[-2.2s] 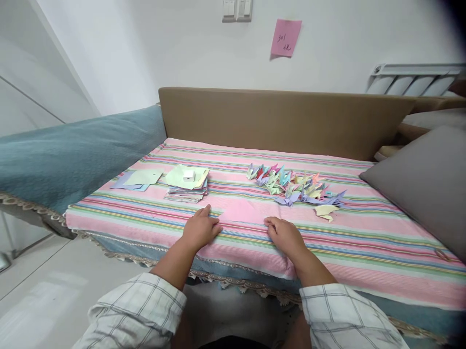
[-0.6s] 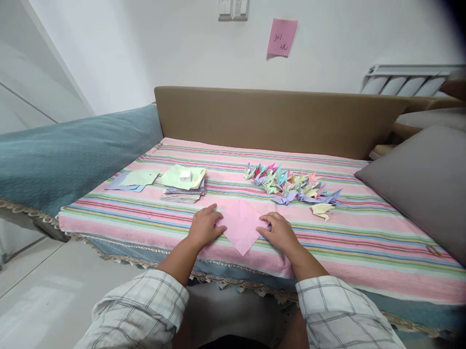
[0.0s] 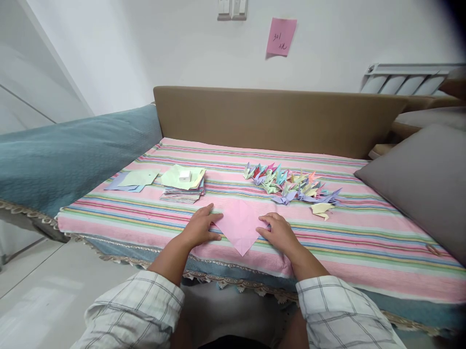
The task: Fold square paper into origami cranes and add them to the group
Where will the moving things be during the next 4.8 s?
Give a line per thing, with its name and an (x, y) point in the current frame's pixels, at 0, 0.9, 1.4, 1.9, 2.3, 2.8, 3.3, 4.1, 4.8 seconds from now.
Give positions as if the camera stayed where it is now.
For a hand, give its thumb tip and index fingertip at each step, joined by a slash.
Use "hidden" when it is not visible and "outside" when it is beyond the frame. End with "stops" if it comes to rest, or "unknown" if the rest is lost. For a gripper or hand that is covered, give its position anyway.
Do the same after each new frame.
pink square origami paper: (242, 224) (241, 221) (243, 212) (245, 219) (242, 219) (240, 216) (242, 217) (247, 220) (244, 222)
left hand: (219, 239)/(222, 216) (221, 218)/(224, 220) (218, 206)/(215, 214) (227, 208)/(221, 216) (227, 207)/(222, 215) (231, 215)/(228, 223) (237, 230)/(237, 230) (233, 233)/(239, 224) (234, 234)/(239, 220)
right hand: (259, 228)/(258, 219) (259, 235)/(256, 218) (271, 214)/(267, 212) (268, 210)/(268, 205) (245, 229)/(242, 221) (244, 227)/(242, 219) (245, 225)/(243, 218) (248, 226)/(247, 226) (246, 226)/(243, 222)

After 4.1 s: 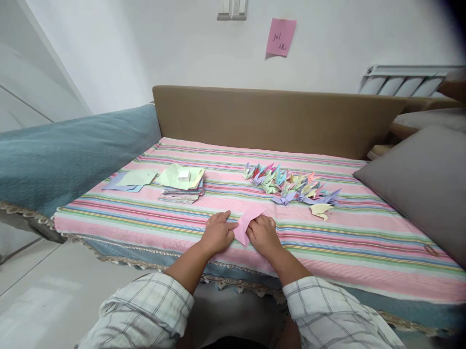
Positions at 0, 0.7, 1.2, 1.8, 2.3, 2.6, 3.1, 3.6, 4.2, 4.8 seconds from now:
pink square origami paper: (246, 220) (244, 222) (243, 224) (245, 226) (237, 230) (240, 227) (241, 226) (248, 223) stops
left hand: (232, 233)/(238, 225) (233, 234)/(238, 221) (232, 238)/(236, 219) (237, 248)/(241, 221) (236, 246)/(241, 224) (234, 249)/(239, 225) (232, 239)/(235, 229) unknown
right hand: (247, 226)/(246, 226) (245, 226)/(242, 223) (242, 229)/(243, 227) (248, 234)/(246, 232) (241, 237)/(236, 231) (241, 239)/(239, 240) (241, 239)/(238, 238) (264, 220)/(262, 205) (270, 205)/(253, 211) (256, 214)/(245, 216)

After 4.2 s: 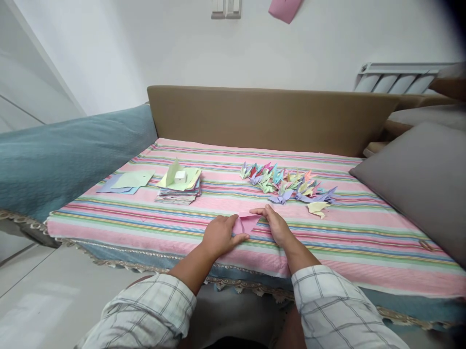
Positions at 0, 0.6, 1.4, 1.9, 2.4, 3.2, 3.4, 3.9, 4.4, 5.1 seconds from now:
left hand: (248, 237)/(238, 217) (240, 229)/(236, 217) (239, 230)/(236, 219) (230, 230)/(239, 223) (234, 238)/(244, 228) (235, 241)/(245, 229) (235, 240)/(245, 229) (234, 239)/(245, 229) (234, 239)/(245, 229) (227, 238)/(233, 233)
right hand: (267, 205)/(251, 211) (253, 214)/(242, 216) (248, 221)/(240, 221) (251, 231)/(243, 231) (260, 236)/(247, 233) (249, 223)/(241, 216) (248, 222)/(240, 214) (259, 227)/(249, 222) (254, 228)/(243, 223) (252, 232)/(240, 228)

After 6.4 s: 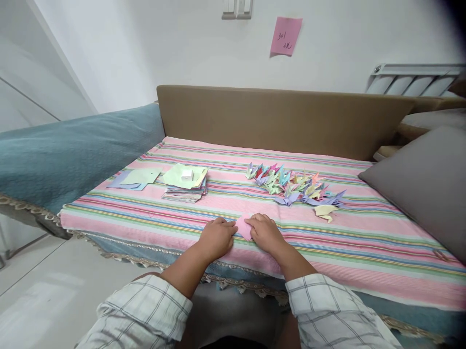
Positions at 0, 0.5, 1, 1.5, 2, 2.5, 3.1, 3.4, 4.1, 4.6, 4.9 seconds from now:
left hand: (231, 237)/(238, 232) (230, 236)/(238, 232) (234, 230)/(240, 227) (241, 230)/(248, 213) (239, 231)/(245, 216) (225, 244)/(236, 228) (239, 240)/(251, 230) (239, 245)/(249, 234) (241, 253)/(251, 239) stops
right hand: (254, 228)/(244, 221) (257, 235)/(244, 231) (256, 239)/(244, 237) (256, 239)/(244, 237) (256, 239)/(244, 237) (259, 240)/(245, 238) (259, 241)/(245, 238) (259, 241)/(245, 238) (251, 222)/(244, 215) (256, 225)/(248, 217) (264, 229)/(254, 224)

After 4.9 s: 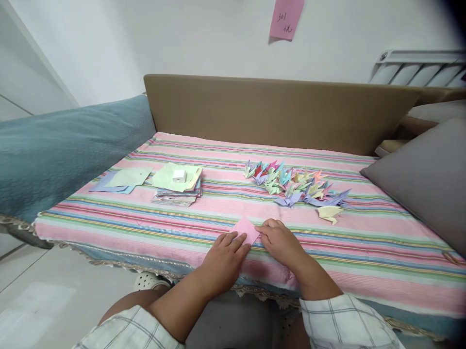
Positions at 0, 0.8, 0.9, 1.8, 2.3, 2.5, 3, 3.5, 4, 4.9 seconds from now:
left hand: (239, 261)/(251, 247) (238, 263)/(252, 245) (238, 263)/(252, 245) (223, 247)/(232, 239) (241, 250)/(240, 232) (242, 252)/(240, 231) (237, 250)/(238, 229) (229, 236)/(234, 236) (231, 231)/(230, 226) (249, 257)/(244, 230)
right hand: (264, 234)/(253, 229) (251, 231)/(241, 224) (250, 229)/(241, 221) (249, 229)/(242, 220) (255, 225)/(246, 223) (256, 226)/(248, 223) (253, 232)/(249, 227) (252, 235)/(249, 233) (249, 236)/(246, 233) (250, 237)/(244, 230)

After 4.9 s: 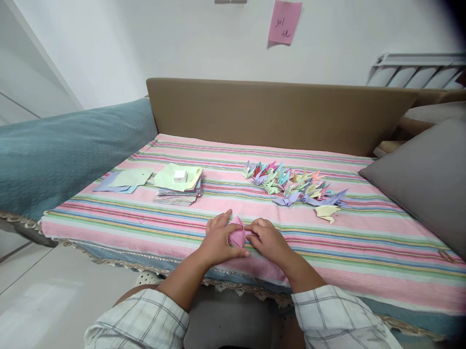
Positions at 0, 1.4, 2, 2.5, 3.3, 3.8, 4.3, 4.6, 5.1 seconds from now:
pink square origami paper: (237, 234) (244, 228) (245, 228) (250, 228) (250, 230) stops
left hand: (247, 254)/(243, 229) (247, 240)/(242, 218) (246, 238)/(240, 230) (250, 236)/(247, 232) (250, 236)/(248, 232) (248, 233)/(249, 233) (246, 235)/(245, 236) (246, 236)/(245, 236) (246, 235)/(248, 233)
right hand: (249, 235)/(243, 229) (250, 235)/(250, 236) (250, 234)/(249, 235) (256, 234)/(251, 220) (257, 231)/(253, 231) (256, 231)/(256, 234) (255, 233)/(257, 236) (257, 232)/(259, 236) (258, 228)/(255, 229)

